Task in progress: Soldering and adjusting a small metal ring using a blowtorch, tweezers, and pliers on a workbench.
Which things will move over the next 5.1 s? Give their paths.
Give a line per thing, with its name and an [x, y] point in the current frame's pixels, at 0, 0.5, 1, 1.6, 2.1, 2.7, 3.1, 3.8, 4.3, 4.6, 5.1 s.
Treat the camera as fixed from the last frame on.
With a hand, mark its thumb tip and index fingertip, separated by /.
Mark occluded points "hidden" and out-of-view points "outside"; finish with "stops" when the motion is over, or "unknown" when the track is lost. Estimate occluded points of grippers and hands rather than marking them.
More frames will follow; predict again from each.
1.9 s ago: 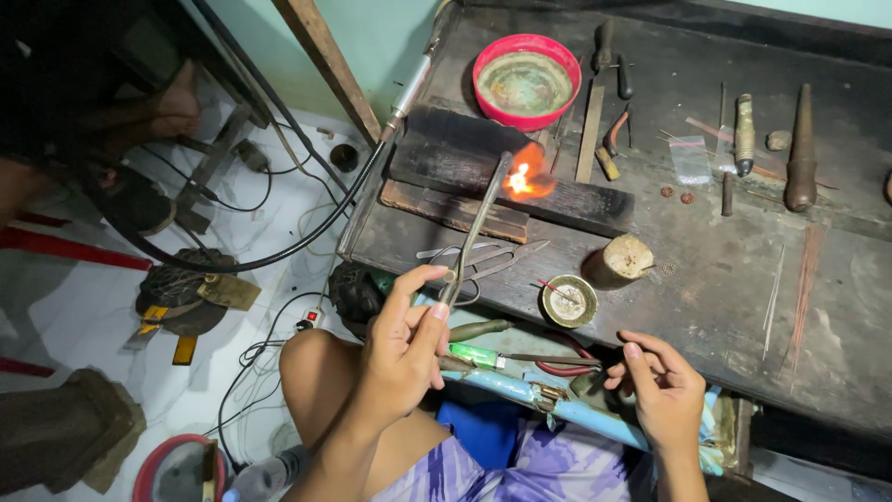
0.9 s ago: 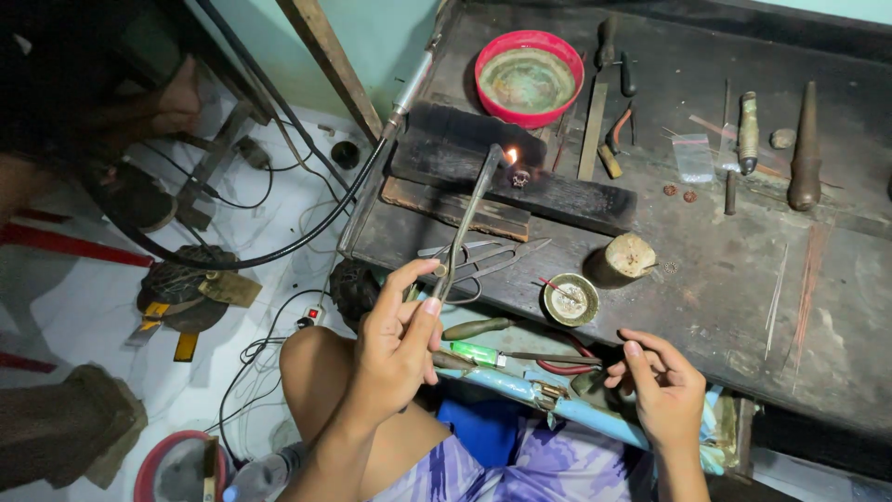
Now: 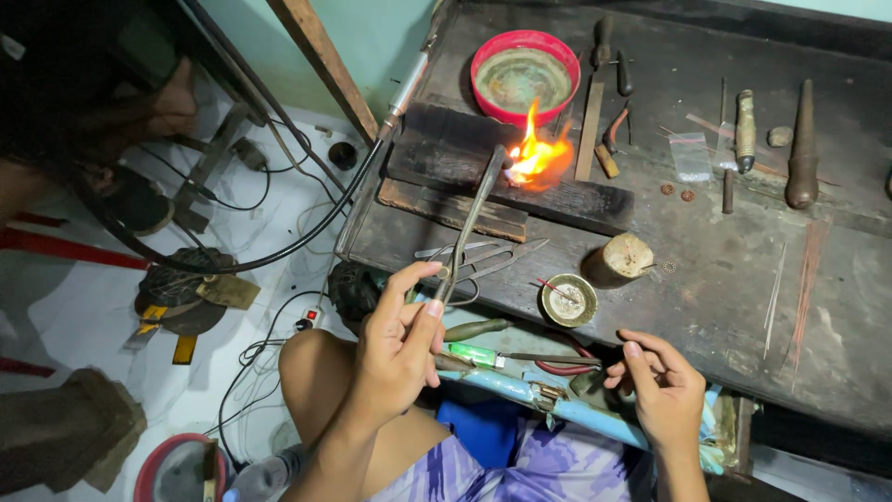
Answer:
metal blowtorch with black hose: [453, 262] [454, 262] [427, 252] [423, 253] [459, 268] [497, 279] [460, 267] [422, 259] [447, 272] [446, 268] [438, 265]
left hand: [433, 305]/[439, 268] [433, 306]/[442, 268] [412, 293]/[412, 256] [409, 293]/[409, 259] [440, 313]/[445, 273] [471, 330]/[486, 298] [440, 310]/[448, 272] [409, 298]/[406, 267] [431, 316]/[435, 279] [429, 310]/[431, 276] [424, 308]/[425, 276]

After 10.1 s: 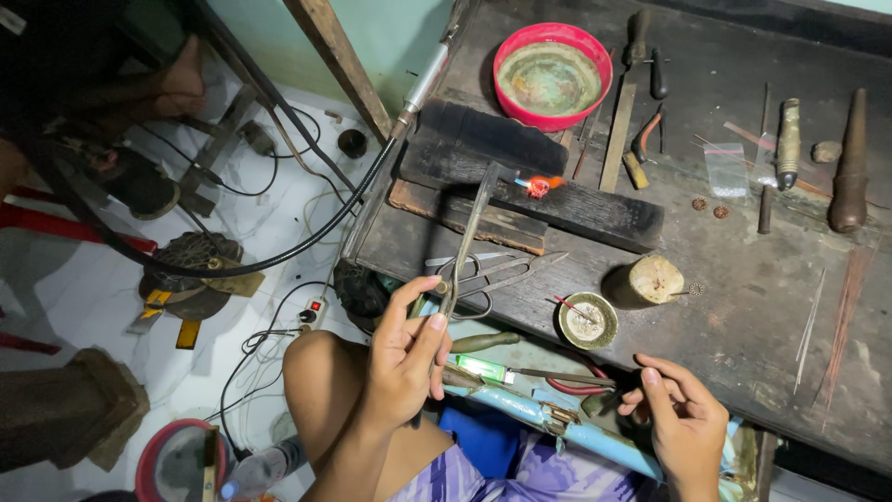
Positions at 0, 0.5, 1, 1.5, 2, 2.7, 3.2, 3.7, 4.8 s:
metal blowtorch with black hose: [456, 275] [455, 275] [456, 275] [457, 275] [459, 278] [543, 318] [544, 319] [540, 317] [475, 288]
left hand: [438, 318]/[441, 281] [437, 320]/[441, 282] [437, 320]/[441, 282] [437, 318]/[441, 283] [441, 320]/[445, 288] [511, 373]/[545, 338] [511, 375]/[542, 340] [510, 372]/[541, 336] [457, 334]/[461, 296]

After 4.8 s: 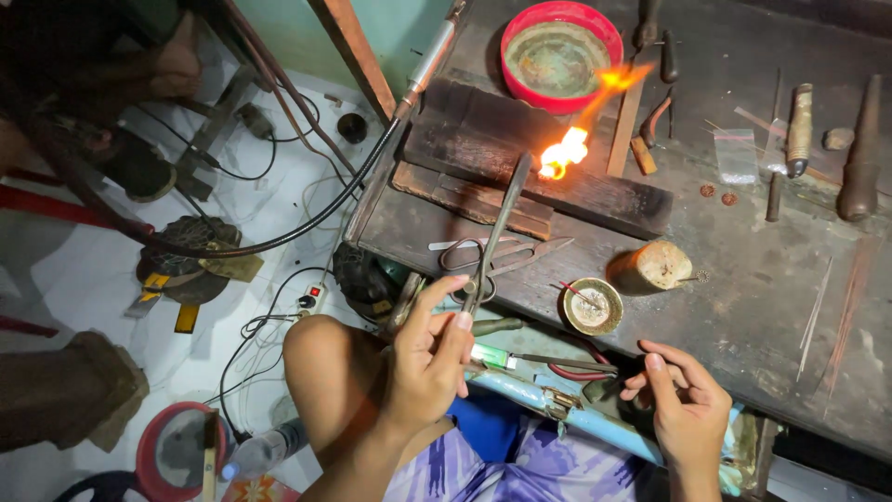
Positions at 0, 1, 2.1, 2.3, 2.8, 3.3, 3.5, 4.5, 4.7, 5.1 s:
metal blowtorch with black hose: [482, 272] [508, 289] [421, 219] [409, 177] [415, 153] [425, 136] [425, 127] stops
left hand: [463, 318]/[468, 280] [487, 334]/[498, 303] [401, 245]/[406, 205] [377, 204]/[391, 170] [384, 173]/[408, 142] [394, 148]/[419, 122] stops

